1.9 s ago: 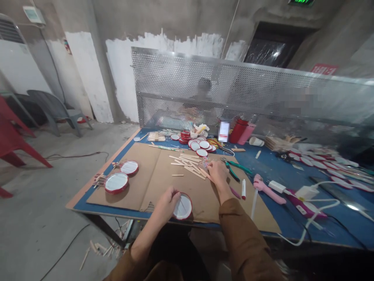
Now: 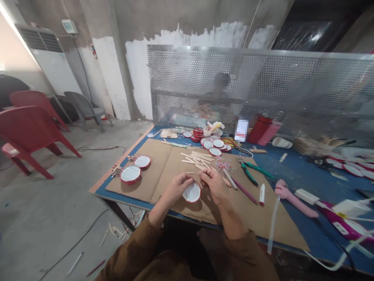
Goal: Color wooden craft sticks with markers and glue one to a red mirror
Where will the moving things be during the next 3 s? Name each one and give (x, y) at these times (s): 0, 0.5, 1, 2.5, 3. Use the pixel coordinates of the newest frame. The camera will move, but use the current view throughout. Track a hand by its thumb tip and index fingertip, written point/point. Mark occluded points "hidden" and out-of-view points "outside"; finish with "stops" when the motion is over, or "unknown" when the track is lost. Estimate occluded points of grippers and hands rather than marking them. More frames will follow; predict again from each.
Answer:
round red-rimmed mirror: (192, 191) (190, 195) (189, 195) (192, 203) (192, 203)
left hand: (196, 179)/(193, 183) (197, 182)/(196, 184) (194, 180)/(190, 184) (189, 188)/(190, 192) (188, 187)/(190, 192)
right hand: (198, 172)/(200, 178) (194, 178)/(196, 183) (198, 173)/(199, 182) (198, 210)/(197, 216) (199, 214)/(196, 216)

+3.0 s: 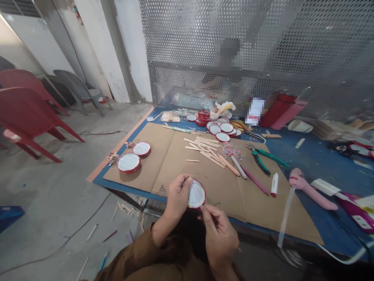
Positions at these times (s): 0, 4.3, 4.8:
round red-rimmed mirror: (196, 194) (211, 197) (211, 197)
left hand: (192, 178)/(194, 182) (201, 209)/(208, 181) (199, 210)/(210, 182)
right hand: (204, 207)/(201, 207) (221, 184)/(221, 186) (220, 185)/(220, 186)

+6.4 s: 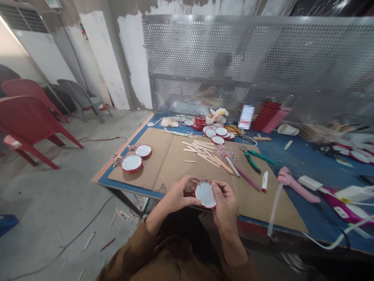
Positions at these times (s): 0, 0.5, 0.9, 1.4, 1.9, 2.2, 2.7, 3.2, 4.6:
round red-rimmed mirror: (206, 194) (205, 190) (202, 176) (196, 167) (196, 168) (196, 168) (195, 167) (197, 169) (188, 171)
translucent hot glue stick: (275, 209) (275, 209) (275, 209) (275, 209) (275, 208) (261, 194) (266, 198) (268, 198) (269, 199)
left hand: (204, 206)/(200, 182) (200, 197)/(197, 174) (201, 174)/(197, 176) (191, 167)/(187, 169) (192, 168)/(189, 169) (191, 168)/(189, 168) (192, 168)/(188, 168) (193, 169)/(190, 168) (179, 167)/(181, 167)
right hand: (213, 182)/(213, 184) (213, 179)/(213, 180) (211, 169)/(209, 170) (232, 191)/(227, 193) (272, 205)/(264, 202) (267, 200)/(257, 193) (269, 205)/(259, 198) stops

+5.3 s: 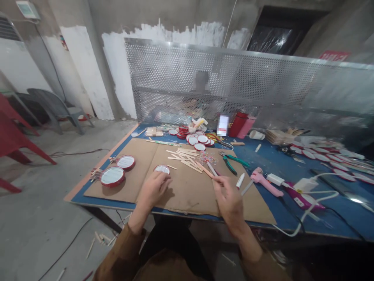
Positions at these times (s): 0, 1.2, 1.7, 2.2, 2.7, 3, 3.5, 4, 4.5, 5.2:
wooden craft stick: (206, 171) (175, 176) (180, 193) (179, 191) (179, 191) (178, 191) (182, 192) stops
dark pink marker: (225, 180) (225, 180) (225, 180) (225, 180) (225, 180) (223, 175) (216, 178) (198, 183) (201, 190) (197, 190)
left hand: (169, 179)/(169, 181) (166, 172)/(176, 188) (188, 188)/(183, 189) (185, 186)/(180, 188) (184, 186)/(179, 188) (182, 184)/(178, 188) (187, 186)/(184, 187) (185, 185)/(182, 186) (186, 187)/(185, 188) (185, 187)/(185, 189)
right hand: (217, 182)/(213, 180) (188, 176)/(182, 175) (234, 178)/(231, 180) (260, 183)/(258, 182) (254, 179)/(254, 181) (222, 174)/(221, 177) (212, 173)/(211, 171) (198, 177)/(195, 179) (195, 183)/(194, 183) (190, 184)/(190, 182)

